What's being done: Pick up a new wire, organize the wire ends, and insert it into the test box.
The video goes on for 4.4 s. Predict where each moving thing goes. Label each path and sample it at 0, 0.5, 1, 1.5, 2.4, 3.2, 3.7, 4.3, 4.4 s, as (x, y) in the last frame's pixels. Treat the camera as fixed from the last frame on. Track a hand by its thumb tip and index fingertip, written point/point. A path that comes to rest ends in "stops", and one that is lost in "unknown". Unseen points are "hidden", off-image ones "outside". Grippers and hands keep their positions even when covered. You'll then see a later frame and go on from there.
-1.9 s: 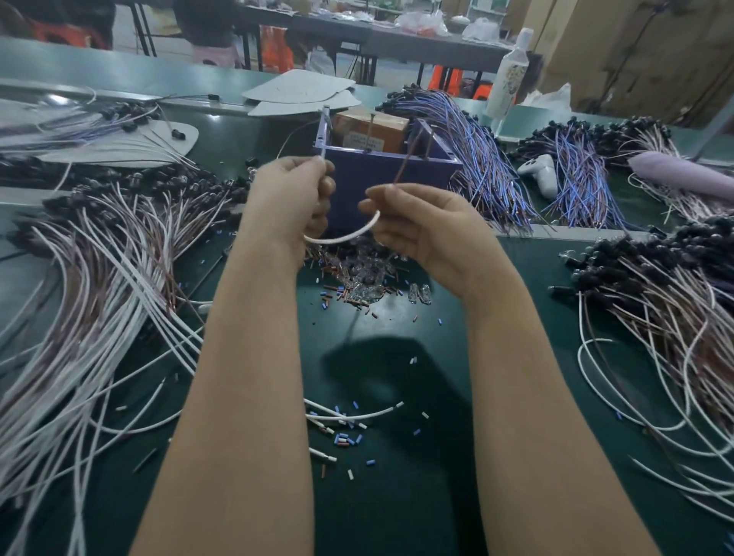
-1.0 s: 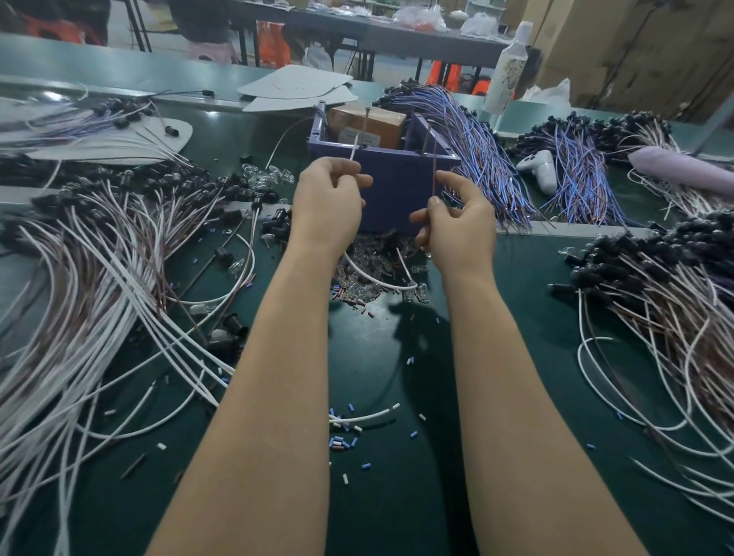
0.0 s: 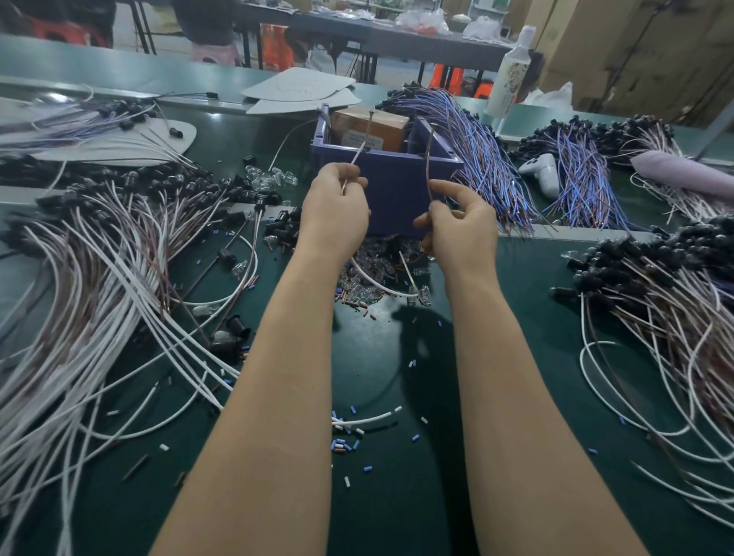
white and brown wire with black socket: (384, 289) (384, 288) (395, 323) (366, 283) (359, 282) (362, 278) (381, 280) (398, 280) (396, 280)
left hand: (346, 183)/(357, 168) (345, 181)/(357, 167) (362, 211)/(368, 232) (384, 208)/(388, 208) (381, 207)/(385, 192) (381, 189)/(385, 173) (394, 182)/(394, 192) (399, 191)/(399, 199) (409, 190)/(405, 194)
right hand: (436, 204)/(427, 182) (439, 204)/(427, 187) (404, 267)/(411, 273) (387, 205)/(391, 226) (383, 266)/(376, 261) (380, 175)/(381, 183) (398, 164)/(400, 180) (408, 161)/(405, 172) (408, 159)/(403, 170)

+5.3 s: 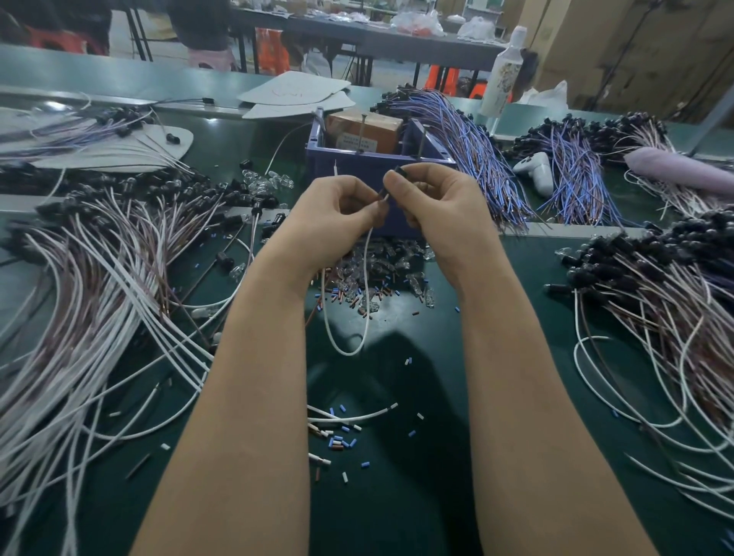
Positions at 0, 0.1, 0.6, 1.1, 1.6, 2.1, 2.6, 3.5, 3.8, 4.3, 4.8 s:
white and brown wire with black socket: (367, 287) (370, 287) (359, 289) (357, 286) (414, 273) (422, 280) (415, 267) (396, 266) (394, 266) (413, 264) (411, 250)
small clear bulb: hidden hidden hidden hidden hidden hidden (401, 169) (403, 178) (398, 185) (418, 167) (404, 170)
left hand: (390, 203)/(388, 211) (389, 201)/(389, 209) (389, 210)/(388, 218) (390, 212)/(385, 213) (384, 191)/(383, 173) (387, 208)/(403, 188) (374, 203)/(390, 189) (386, 190)/(395, 177) (383, 196)/(394, 182) (380, 198)/(393, 186) (377, 199)/(392, 182)
right hand: (383, 175)/(389, 181) (384, 175)/(390, 179) (387, 181)/(391, 186) (385, 185)/(393, 190) (387, 204)/(378, 201) (398, 204)/(389, 199) (400, 179)/(408, 167) (405, 176)/(404, 171) (399, 183)/(396, 177) (429, 155)/(424, 154) (409, 169)/(413, 167)

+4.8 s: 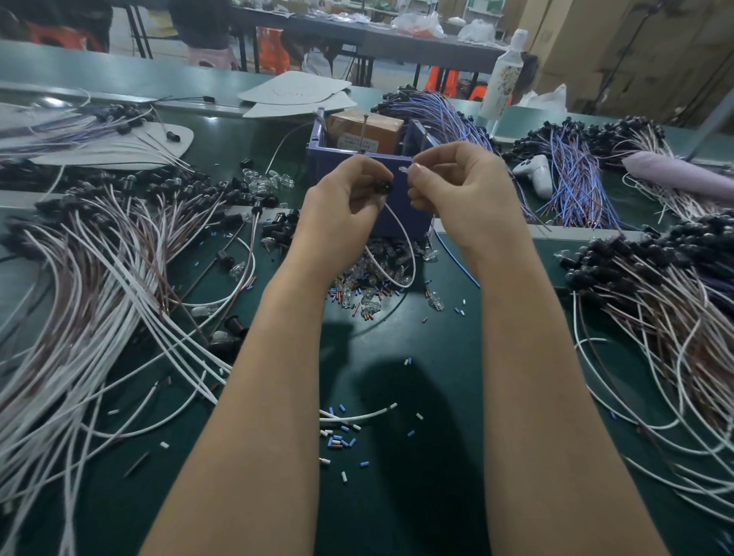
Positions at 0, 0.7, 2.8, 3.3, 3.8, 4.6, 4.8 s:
white and brown wire with black socket: (411, 250) (393, 260) (412, 138) (422, 129) (406, 223) (382, 209) (394, 215)
left hand: (377, 199)/(393, 181) (384, 196)/(400, 178) (272, 105)/(246, 64) unknown
right hand: (410, 169)/(414, 167) (405, 180)/(397, 176) (426, 157)/(405, 160) (419, 164)/(419, 180) (388, 212)/(375, 226) (390, 192)/(377, 202) (403, 203)/(386, 206)

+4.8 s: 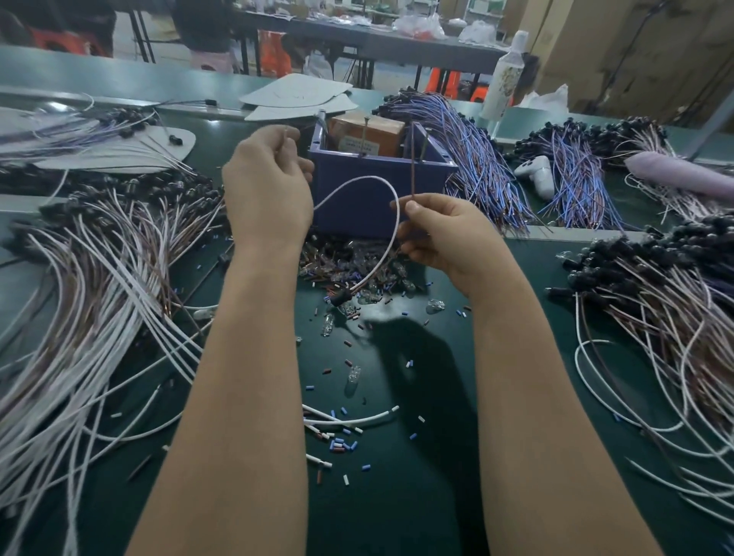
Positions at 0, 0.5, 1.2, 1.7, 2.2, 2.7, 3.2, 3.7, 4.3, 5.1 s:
white and brown wire with black socket: (397, 218) (380, 276) (383, 275) (390, 275) (400, 255) (388, 275) (377, 282) (378, 286) (381, 287) (374, 287)
small clear bulb: hidden (374, 349) (376, 350) (377, 338) (379, 327) (421, 348) (431, 340) (432, 340) (439, 342) (433, 338)
left hand: (282, 135)/(294, 131) (324, 184)/(331, 164) (332, 184)/(334, 175) (357, 192)/(358, 180) (380, 211)/(387, 224) (332, 191)/(341, 199) (329, 180)/(337, 190) (323, 200)/(336, 204) (316, 203)/(327, 197) (309, 199)/(322, 201)
right hand: (405, 205)/(388, 208) (412, 219)/(416, 195) (414, 216)/(409, 198) (423, 206)/(413, 200) (425, 185)/(424, 189) (424, 207)/(426, 190) (423, 210)/(426, 195) (416, 212)/(415, 195) stops

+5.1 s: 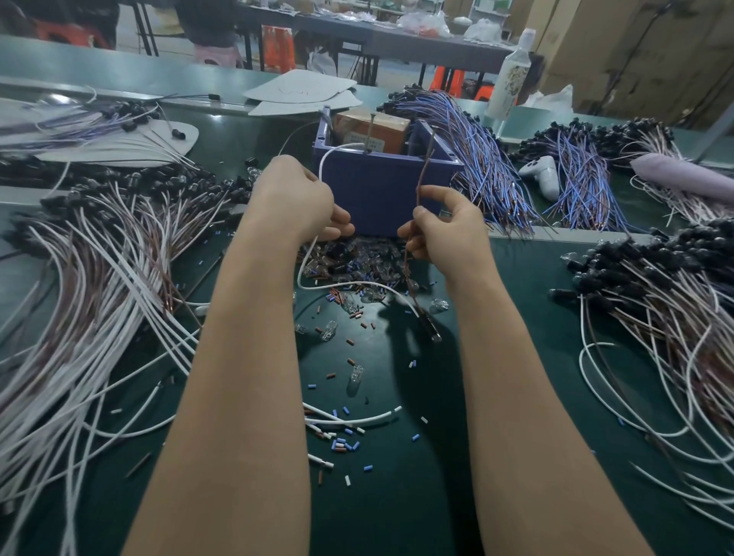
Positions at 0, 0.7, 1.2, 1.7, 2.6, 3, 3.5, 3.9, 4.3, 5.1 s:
white and brown wire with black socket: (378, 285) (378, 288) (374, 285) (407, 197) (360, 156) (349, 152) (343, 147) (340, 151) (330, 169) (372, 193)
left hand: (314, 196)/(327, 198) (331, 198)/(342, 196) (288, 172)/(266, 148) (430, 224)/(415, 256) (412, 159)/(406, 175) (400, 165)/(392, 193) (398, 158)/(388, 189) (391, 176)/(383, 212) (387, 176)/(391, 201) (387, 204)/(388, 185)
right hand: (420, 209)/(417, 189) (422, 208)/(416, 188) (420, 214)/(413, 211) (457, 153)/(454, 149) (410, 159)/(410, 172) (402, 172)/(396, 185) (403, 160)/(400, 175) (403, 181)/(397, 195) (407, 225)/(389, 221) (389, 183)/(397, 190)

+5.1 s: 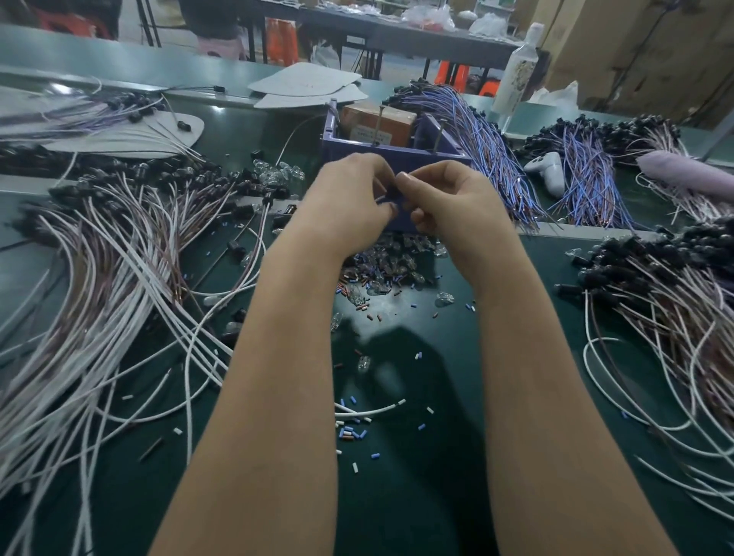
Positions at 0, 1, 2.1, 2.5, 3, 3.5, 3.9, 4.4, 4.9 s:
white and brown wire with black socket: (378, 186) (368, 187) (398, 195) (400, 196) (400, 199) (361, 180) (392, 230) (417, 244) (376, 308)
small clear bulb: hidden (389, 178) (408, 187) (414, 190) (399, 252) (384, 315) (373, 366) (380, 396) (465, 368)
left hand: (393, 198)/(394, 178) (373, 191)/(367, 178) (411, 204)/(396, 195) (409, 203)/(397, 194) (411, 202)/(406, 194) (324, 132)/(351, 141) (400, 198)/(412, 221) (375, 170)/(387, 190) (363, 160)/(373, 173)
right hand: (396, 176)/(403, 183) (396, 180)/(401, 172) (408, 187)/(413, 187) (421, 178)/(408, 187) (405, 188)/(408, 196) (409, 219)/(402, 222) (417, 182)/(397, 189) (408, 196)/(406, 200) (430, 192)/(422, 196)

